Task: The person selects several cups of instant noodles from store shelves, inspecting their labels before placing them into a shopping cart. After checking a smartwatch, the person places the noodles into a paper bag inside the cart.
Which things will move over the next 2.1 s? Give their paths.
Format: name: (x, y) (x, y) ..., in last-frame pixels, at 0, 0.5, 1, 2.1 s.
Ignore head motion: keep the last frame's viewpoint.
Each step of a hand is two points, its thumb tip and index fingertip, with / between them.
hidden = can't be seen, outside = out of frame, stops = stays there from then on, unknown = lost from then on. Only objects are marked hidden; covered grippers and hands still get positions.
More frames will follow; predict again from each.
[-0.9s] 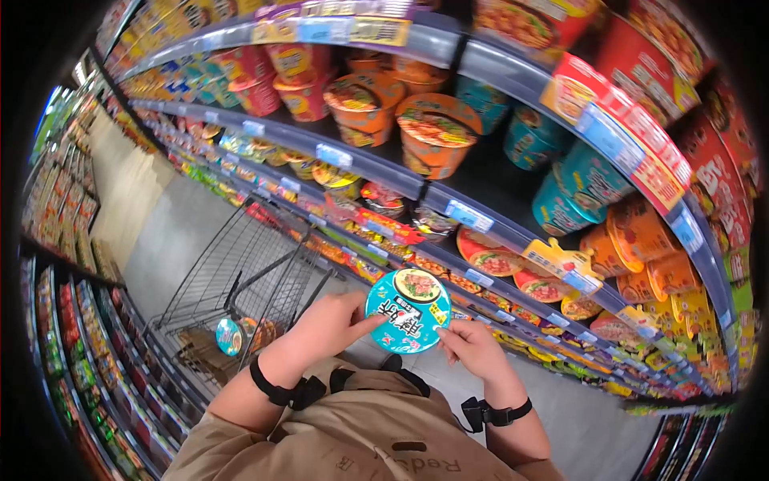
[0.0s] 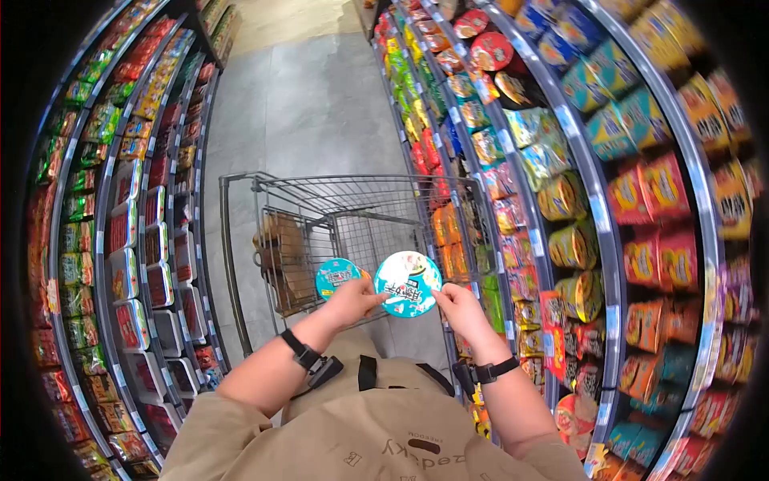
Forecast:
teal instant noodle cup: (407, 285) (401, 261) (396, 268) (414, 257)
left hand: (388, 298)/(374, 305) (391, 282)/(393, 288) (394, 295)/(395, 300) (406, 281)/(405, 278)
right hand: (434, 295)/(442, 305) (421, 265)/(429, 273) (409, 267)/(415, 269) (479, 286)/(474, 283)

